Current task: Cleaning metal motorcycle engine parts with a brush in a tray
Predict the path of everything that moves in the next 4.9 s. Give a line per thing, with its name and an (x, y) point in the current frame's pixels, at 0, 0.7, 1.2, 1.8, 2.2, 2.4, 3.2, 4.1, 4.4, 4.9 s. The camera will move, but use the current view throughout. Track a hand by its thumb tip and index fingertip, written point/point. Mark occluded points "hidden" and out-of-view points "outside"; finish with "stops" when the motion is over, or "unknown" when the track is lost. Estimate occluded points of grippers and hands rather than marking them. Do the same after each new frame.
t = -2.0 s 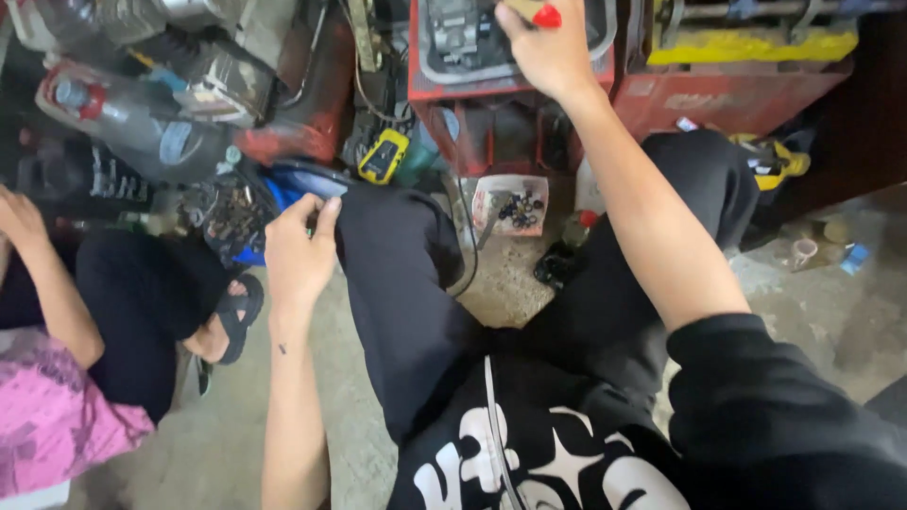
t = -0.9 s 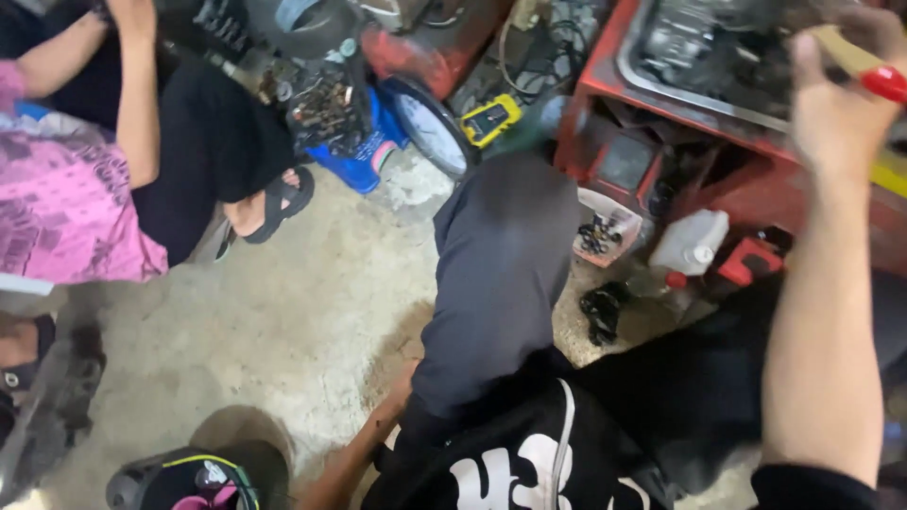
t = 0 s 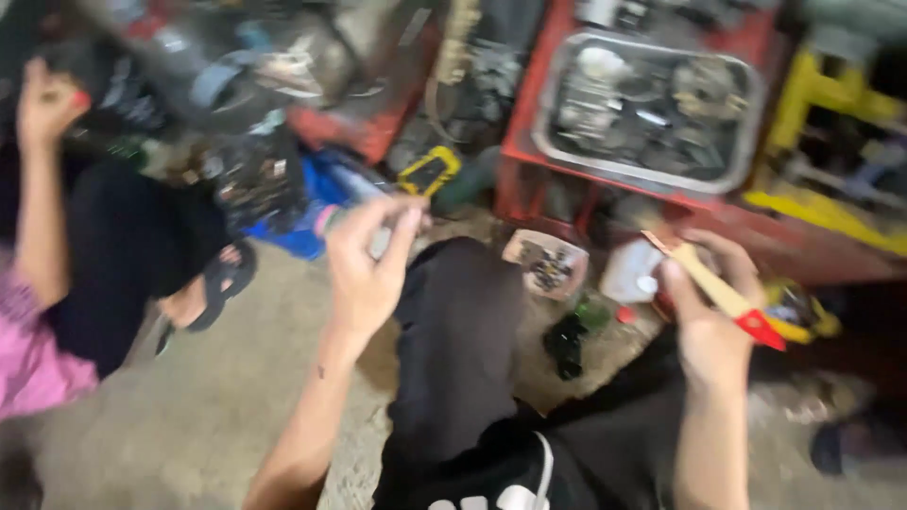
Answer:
wooden paintbrush with red tip: (697, 269) (728, 287) (706, 274) (777, 253) outside outside outside (902, 139) outside outside
small brownish metal roller: (422, 221) hidden hidden hidden (752, 113) (735, 115) (729, 103) (730, 82) (739, 82) (739, 80)
left hand: (417, 216)/(428, 213) (638, 93)/(651, 88) (645, 116)/(656, 119) (673, 103)/(653, 117) (748, 111)/(764, 109) (725, 114)/(751, 110) (720, 102)/(745, 94) (727, 83)/(752, 73) (733, 85)/(752, 77) (717, 99)/(751, 70)
right hand: (669, 262)/(685, 241) (698, 279)/(703, 259) (678, 269)/(685, 248) (750, 242)/(748, 225) outside/(902, 186) (884, 147)/(895, 147) (890, 106)/outside (870, 117)/(863, 118) (886, 86)/(880, 99) (862, 100)/(875, 104)

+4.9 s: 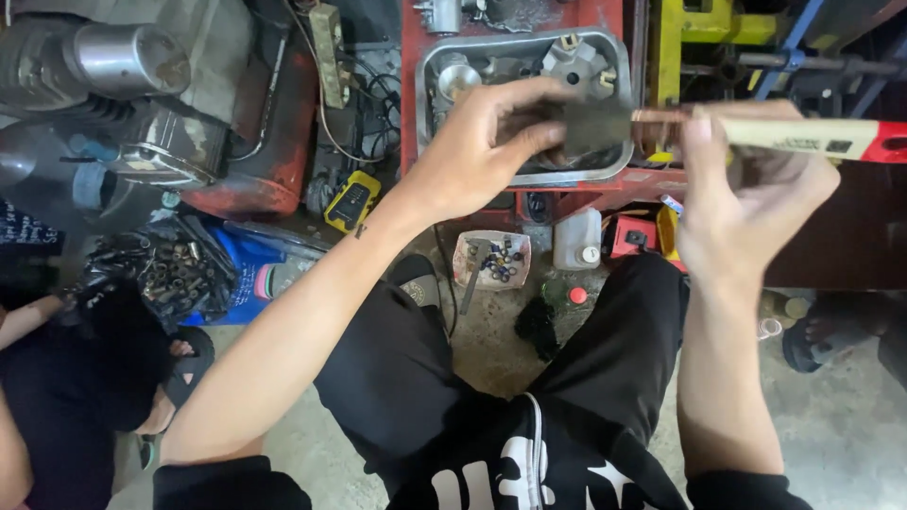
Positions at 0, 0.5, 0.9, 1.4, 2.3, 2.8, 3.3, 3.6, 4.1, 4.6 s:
wooden paintbrush with red tip: (748, 133) (754, 139) (791, 134) (786, 115) (782, 113) (780, 114) (783, 116) (793, 113) (760, 128) (758, 122)
small brownish metal roller: (573, 119) (573, 116) (574, 114) (588, 116) (579, 101) (579, 105) (576, 103) (588, 103) (566, 89) (562, 88)
left hand: (562, 136)/(586, 99) (569, 135)/(600, 104) (562, 124)/(580, 99) (579, 122)/(591, 103) (573, 122)/(587, 87) (575, 123)/(583, 91) (570, 117)/(592, 83) (575, 113)/(594, 87) (561, 96)/(584, 74) (561, 96)/(583, 71)
right hand: (697, 108)/(710, 110) (702, 115)/(710, 117) (755, 110)/(791, 123) (761, 91)/(768, 106) (726, 88)/(733, 90) (731, 94)/(741, 90) (727, 90)/(724, 95) (720, 77)/(731, 72) (697, 104)/(712, 90) (698, 93)/(710, 89)

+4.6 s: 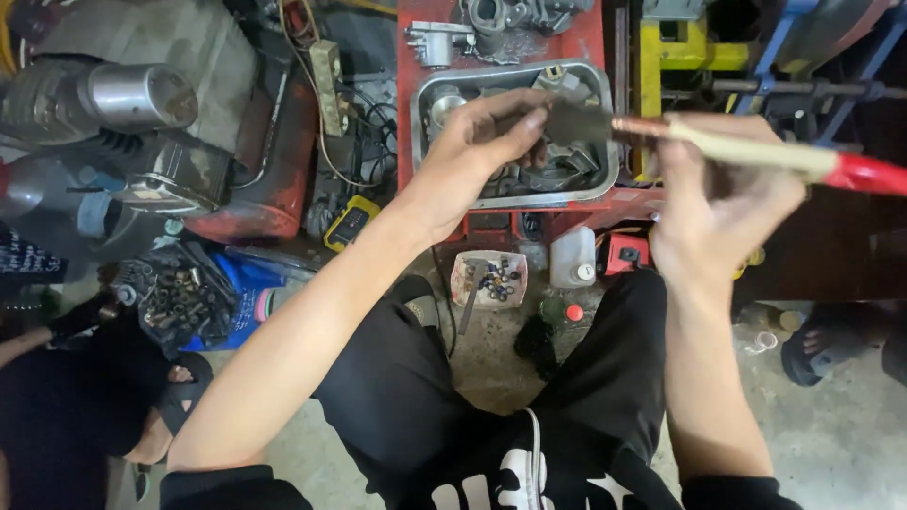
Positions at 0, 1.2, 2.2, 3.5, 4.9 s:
wooden paintbrush with red tip: (726, 147) (765, 121) (779, 130) (793, 130) (752, 141)
small brownish metal roller: (546, 119) (571, 139) (579, 142) (577, 138) (569, 137)
left hand: (545, 127)/(565, 104) (562, 150)/(575, 120) (572, 147)/(584, 123) (568, 150)/(578, 120) (562, 151)/(569, 119)
right hand: (670, 122)/(680, 119) (746, 107)/(734, 137) (746, 115)/(735, 129) (744, 115)/(736, 127) (685, 123)/(688, 116)

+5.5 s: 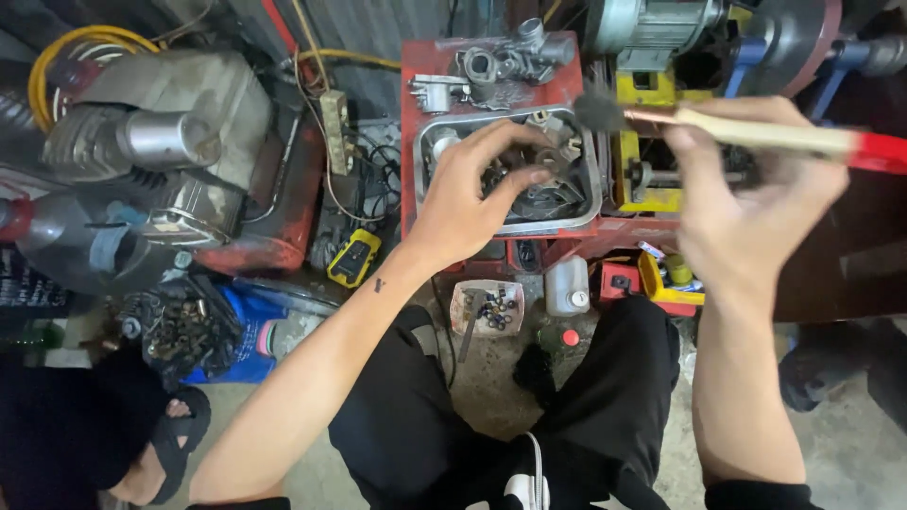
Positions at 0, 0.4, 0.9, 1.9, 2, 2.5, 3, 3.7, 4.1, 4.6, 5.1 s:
wooden paintbrush with red tip: (748, 133) (722, 165) (728, 166) (742, 147) (718, 155) (717, 161) (721, 168) (747, 154) (710, 153) (722, 163) (749, 177)
left hand: (549, 168)/(554, 144) (530, 170)/(548, 141) (521, 172)/(546, 141) (545, 158)/(560, 142) (546, 158)/(559, 135) (542, 157)/(556, 133) (535, 150)/(550, 131) (530, 149)/(547, 136) (528, 153)/(543, 133) (536, 162)/(546, 140) (543, 161)/(548, 130)
right hand: (678, 110)/(687, 103) (663, 155)/(663, 150) (673, 151)/(669, 149) (694, 121)/(701, 128) (661, 143)/(662, 140) (660, 146)/(662, 138) (665, 148)/(668, 152) (676, 134)/(685, 128) (655, 137)/(651, 131) (666, 151)/(652, 143) (701, 148)/(696, 150)

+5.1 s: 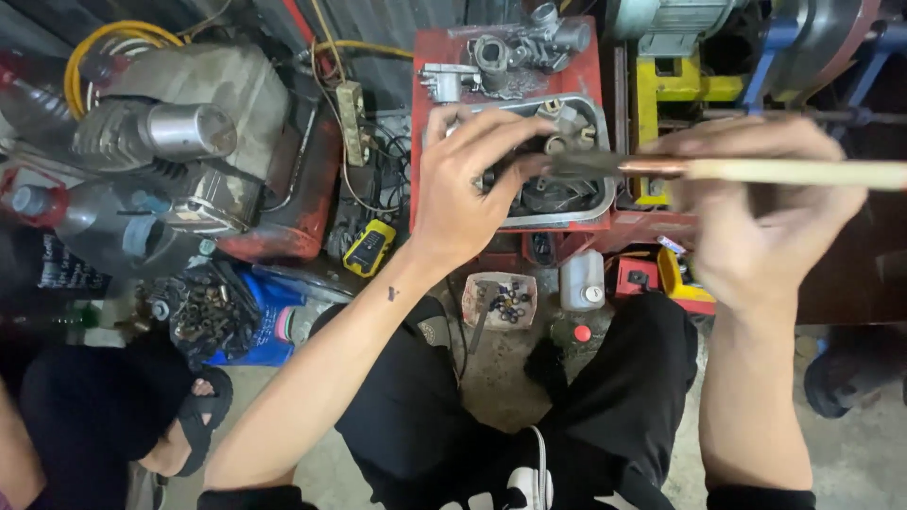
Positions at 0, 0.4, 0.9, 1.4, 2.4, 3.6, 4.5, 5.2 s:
wooden paintbrush with red tip: (751, 170) (743, 138) (728, 142) (699, 148) (656, 314) (676, 292) (668, 284) (696, 296)
left hand: (543, 154)/(547, 123) (532, 149)/(539, 122) (526, 143)/(536, 119) (519, 140)/(535, 120) (500, 298)/(499, 302) (543, 275)/(538, 273) (531, 165)/(526, 184) (539, 171)/(536, 183)
right hand: (701, 139)/(695, 142) (674, 120)/(664, 112) (663, 122)/(651, 120) (658, 131)/(651, 125) (648, 316)/(631, 308) (672, 293)/(650, 284) (659, 284)/(648, 279) (687, 293)/(678, 288)

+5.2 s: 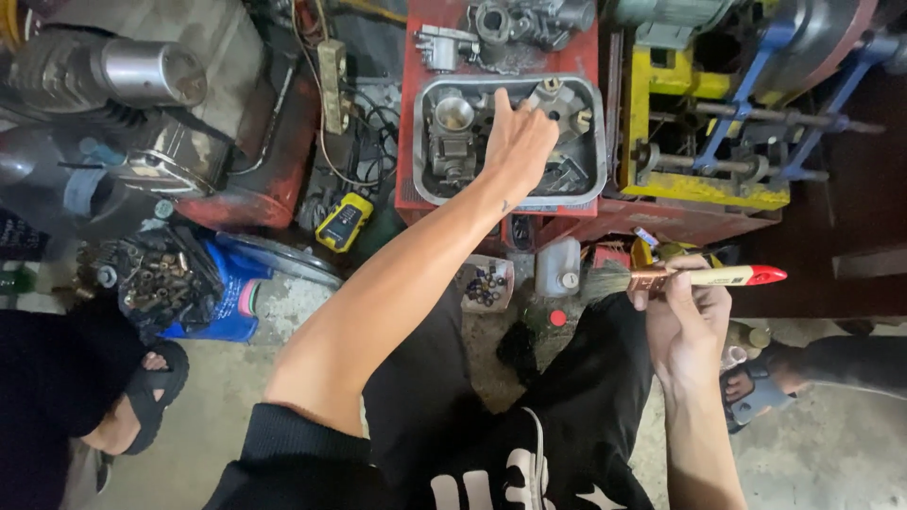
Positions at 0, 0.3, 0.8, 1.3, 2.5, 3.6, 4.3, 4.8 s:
wooden paintbrush with red tip: (686, 278) (694, 273) (700, 276) (703, 270) (810, 120) (812, 129) (771, 121) (769, 120)
small blue metal roller: hidden hidden hidden hidden (583, 125) (574, 105) (569, 109) hidden
left hand: (532, 148)/(529, 160) (524, 155)/(526, 164) (522, 160)/(522, 175) (518, 154)/(525, 160) (571, 122)/(586, 104) (559, 106)/(586, 80) (561, 107)/(586, 83) (564, 120)/(581, 93)
right hand: (679, 275)/(668, 270) (690, 269)/(675, 264) (693, 270)/(677, 264) (696, 264)/(679, 257) (751, 83)/(747, 86) (735, 92)/(748, 84) (698, 94)/(707, 92) (696, 98)/(707, 93)

